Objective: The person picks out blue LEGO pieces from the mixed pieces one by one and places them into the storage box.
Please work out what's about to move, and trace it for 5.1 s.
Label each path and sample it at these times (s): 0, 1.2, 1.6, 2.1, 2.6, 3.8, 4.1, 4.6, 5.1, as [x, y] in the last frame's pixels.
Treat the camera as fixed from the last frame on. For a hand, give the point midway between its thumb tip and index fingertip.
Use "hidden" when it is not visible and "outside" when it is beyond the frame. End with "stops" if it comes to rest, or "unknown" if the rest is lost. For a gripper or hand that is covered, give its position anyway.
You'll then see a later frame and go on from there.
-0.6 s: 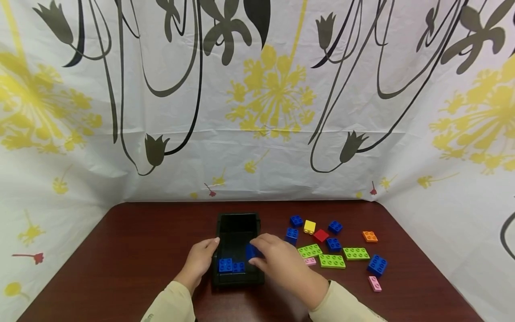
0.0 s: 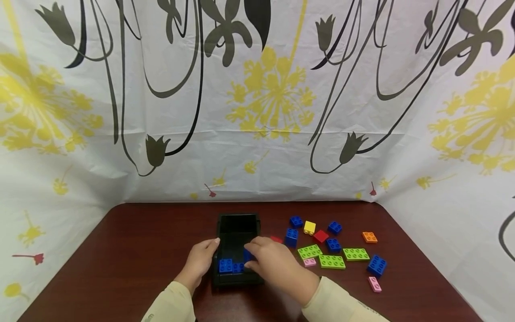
right hand: [249, 258] [247, 267] [247, 268] [246, 267] [247, 267] [246, 269] [243, 265] [253, 249] [270, 240]

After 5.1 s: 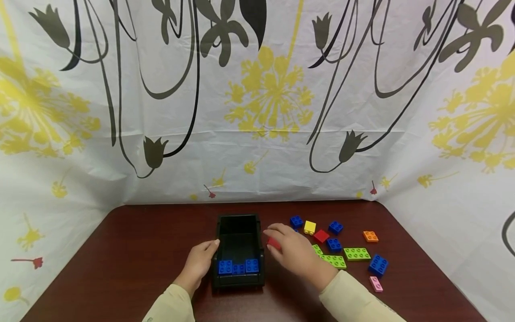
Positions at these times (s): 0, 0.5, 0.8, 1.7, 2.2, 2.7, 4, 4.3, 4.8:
blue square LEGO brick: [291, 237] [291, 237] [291, 237] [291, 237] [291, 235] [290, 235] [288, 231] [287, 229] [278, 228]
right hand: [269, 241] [281, 238] [287, 236] [292, 235] [292, 236] [292, 236] [290, 231] [291, 229] [282, 228]

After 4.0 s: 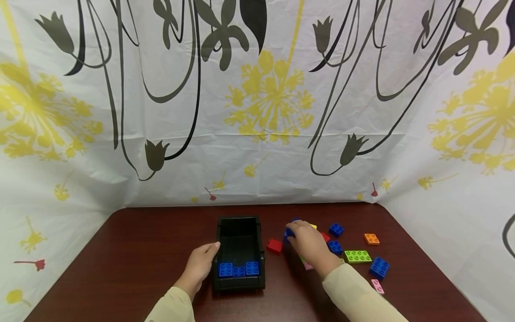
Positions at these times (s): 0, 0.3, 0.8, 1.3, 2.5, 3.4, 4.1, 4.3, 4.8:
blue square LEGO brick: [289, 233] [288, 232] [279, 231] [260, 230] [234, 245] [227, 254] [224, 257] stops
right hand: [291, 234] [291, 231] [283, 230] [265, 232] [237, 247] [229, 254] [227, 257] stops

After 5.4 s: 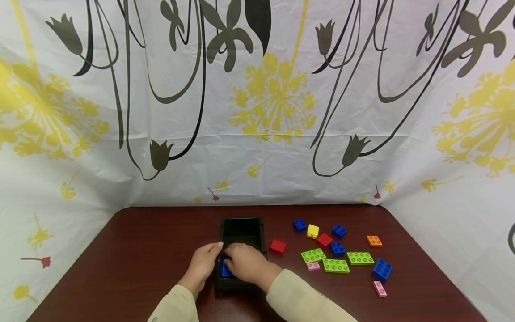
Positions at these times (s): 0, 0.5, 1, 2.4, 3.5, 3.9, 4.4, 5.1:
blue square LEGO brick: hidden hidden hidden [335, 245] [334, 247] [335, 247] [335, 244] [327, 236]
right hand: [228, 258] [237, 251] [261, 243] [336, 244] [337, 251] [338, 251] [337, 247] [327, 237]

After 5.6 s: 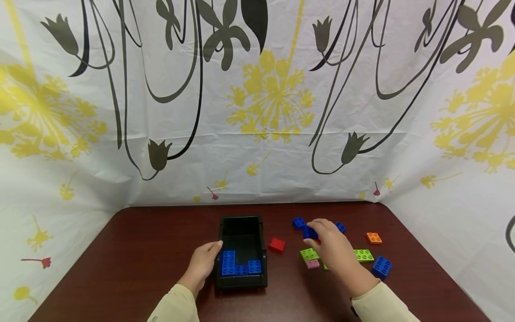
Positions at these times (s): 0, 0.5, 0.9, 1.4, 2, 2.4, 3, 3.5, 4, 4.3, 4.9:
blue square LEGO brick: [310, 233] [287, 238] [271, 246] [255, 251] [246, 252] [243, 253] [239, 256] [238, 258] hidden hidden hidden
right hand: [310, 234] [289, 240] [271, 247] [254, 253] [246, 252] [244, 253] [242, 254] [241, 258] stops

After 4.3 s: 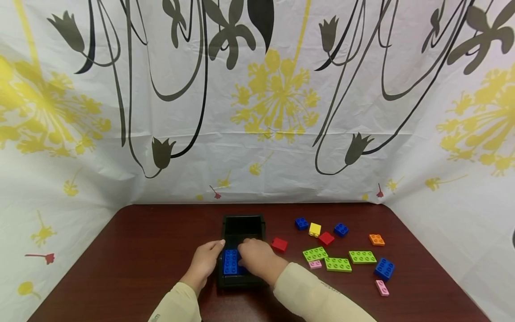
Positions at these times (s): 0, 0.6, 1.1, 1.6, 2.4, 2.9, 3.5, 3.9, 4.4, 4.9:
right hand: [244, 261] [245, 260] [247, 262] [247, 262] [244, 255] [254, 250] [283, 248] [308, 246] [341, 249] [378, 258]

